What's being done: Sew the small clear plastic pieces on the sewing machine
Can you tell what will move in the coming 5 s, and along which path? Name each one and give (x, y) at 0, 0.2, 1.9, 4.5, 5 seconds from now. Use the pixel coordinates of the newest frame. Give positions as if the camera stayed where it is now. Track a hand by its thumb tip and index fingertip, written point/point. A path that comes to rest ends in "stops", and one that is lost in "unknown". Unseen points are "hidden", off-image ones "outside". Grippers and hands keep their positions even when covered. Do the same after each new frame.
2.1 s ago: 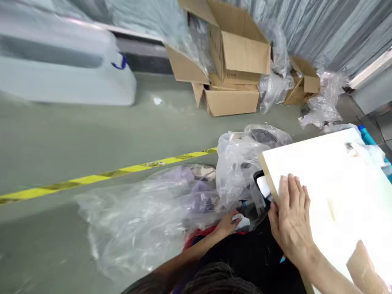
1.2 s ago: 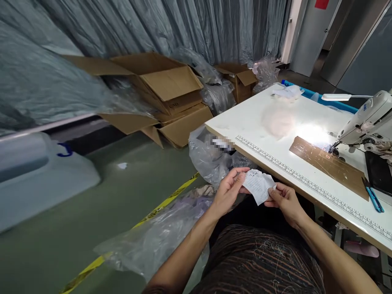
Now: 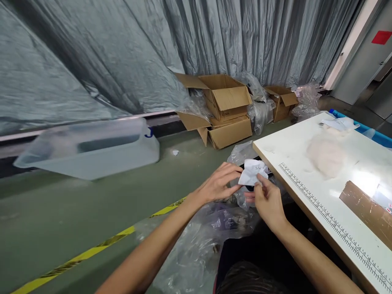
left hand: (241, 184)/(241, 181) (246, 191)/(250, 167) unknown
right hand: (253, 183)/(253, 173) (255, 172)/(257, 166) (271, 264)/(264, 258) unknown

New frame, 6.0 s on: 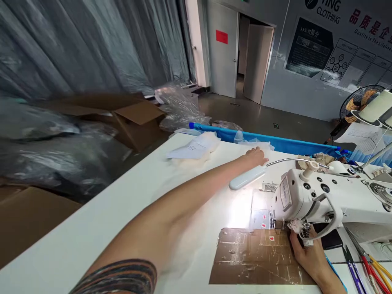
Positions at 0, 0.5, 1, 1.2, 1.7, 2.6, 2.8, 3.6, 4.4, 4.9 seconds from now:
small clear plastic piece: hidden hidden hidden hidden (182, 238) (262, 260) (256, 254) (262, 266) (265, 259) (268, 265)
left hand: (271, 159)/(267, 156) (258, 187)/(251, 185) (239, 193)/(243, 181) (196, 216)/(201, 195) (187, 246)/(188, 244) (265, 264)/(266, 256) (248, 227)/(244, 229) (256, 256)/(250, 242) (268, 247)/(267, 249) (266, 242)/(263, 245)
right hand: (294, 232)/(288, 233) (291, 237)/(285, 233) (291, 240)/(284, 229) (292, 243)/(285, 229) (290, 246)/(283, 232) (290, 243)/(283, 229) (290, 243)/(283, 232) (276, 288)/(262, 264) (284, 240)/(277, 233) (273, 257)/(278, 267)

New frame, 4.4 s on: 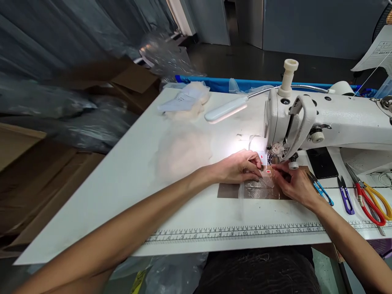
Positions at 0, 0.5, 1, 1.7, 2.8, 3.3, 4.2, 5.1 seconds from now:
small clear plastic piece: (257, 185) (257, 187) (249, 173) (258, 174) (260, 175) (258, 178) (259, 175) (260, 169)
left hand: (259, 177)/(260, 179) (254, 171)/(253, 174) (261, 155)/(259, 152) (258, 180)/(259, 182) (258, 180)/(259, 184) (261, 188)/(261, 178) (262, 189)/(260, 169) (262, 172)/(266, 160)
right hand: (274, 172)/(270, 168) (262, 182)/(267, 189) (266, 175)/(265, 170) (279, 171)/(269, 167) (276, 177)/(264, 169) (272, 186)/(262, 181) (273, 185)/(263, 182) (276, 181)/(265, 173)

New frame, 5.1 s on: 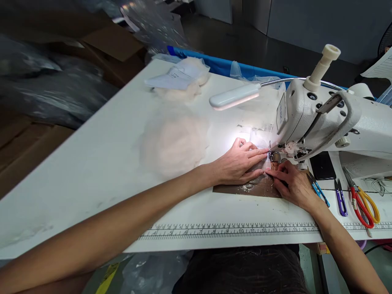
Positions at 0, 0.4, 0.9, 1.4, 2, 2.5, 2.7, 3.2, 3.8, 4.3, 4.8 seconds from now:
left hand: (263, 169)/(267, 156) (260, 168)/(268, 157) (261, 168)/(267, 157) (260, 176)/(260, 178) (258, 174)/(262, 171) (264, 168)/(264, 170) (265, 161)/(262, 163) (264, 167)/(265, 169) (259, 175)/(265, 174) (256, 176)/(263, 174) (256, 177)/(264, 169)
right hand: (275, 179)/(264, 169) (276, 178)/(264, 171) (275, 178)/(265, 171) (274, 178)/(264, 170) (273, 176)/(266, 165) (281, 169)/(273, 164) (276, 175)/(268, 166) (275, 178)/(264, 171) (276, 174)/(267, 165) (273, 175)/(266, 167) (273, 175)/(267, 164)

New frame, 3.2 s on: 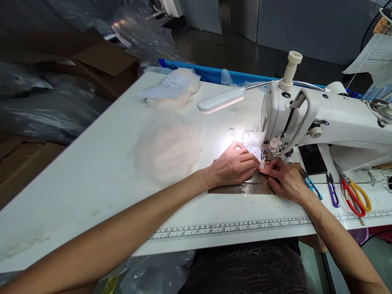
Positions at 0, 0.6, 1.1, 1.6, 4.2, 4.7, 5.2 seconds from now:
small clear plastic piece: hidden hidden hidden hidden (167, 164) (231, 185) (239, 179)
left hand: (256, 165)/(258, 168) (251, 173)/(257, 172) (249, 175)/(256, 172) (249, 176)/(256, 168) (165, 161)/(174, 162) (249, 225)/(253, 220) (233, 173)/(230, 177)
right hand: (268, 176)/(258, 171) (269, 172)/(260, 164) stops

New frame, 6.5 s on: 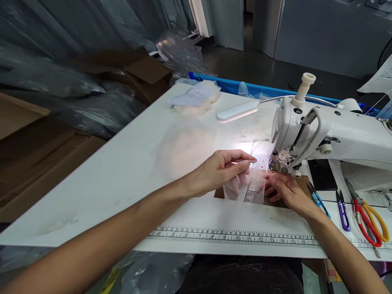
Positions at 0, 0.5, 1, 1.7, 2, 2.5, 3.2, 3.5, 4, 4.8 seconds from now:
small clear plastic piece: (247, 183) (245, 183) (248, 176) (260, 177) (257, 178) (260, 180) (261, 180) stops
left hand: (256, 166)/(258, 167) (260, 164)/(258, 168) (255, 147)/(257, 150) (262, 177)/(264, 169) (264, 182)/(267, 178) (262, 179)/(262, 183) (263, 180)/(261, 183) (263, 180)/(264, 184) (262, 184)/(261, 187) (258, 187)/(262, 190)
right hand: (264, 178)/(260, 184) (256, 192)/(261, 174) (271, 177)/(270, 181) (271, 180)/(270, 180) (269, 183)/(265, 183) (276, 179)/(269, 175) (275, 183)/(266, 173) (275, 184)/(266, 175) (275, 186)/(265, 177) (276, 191)/(264, 185)

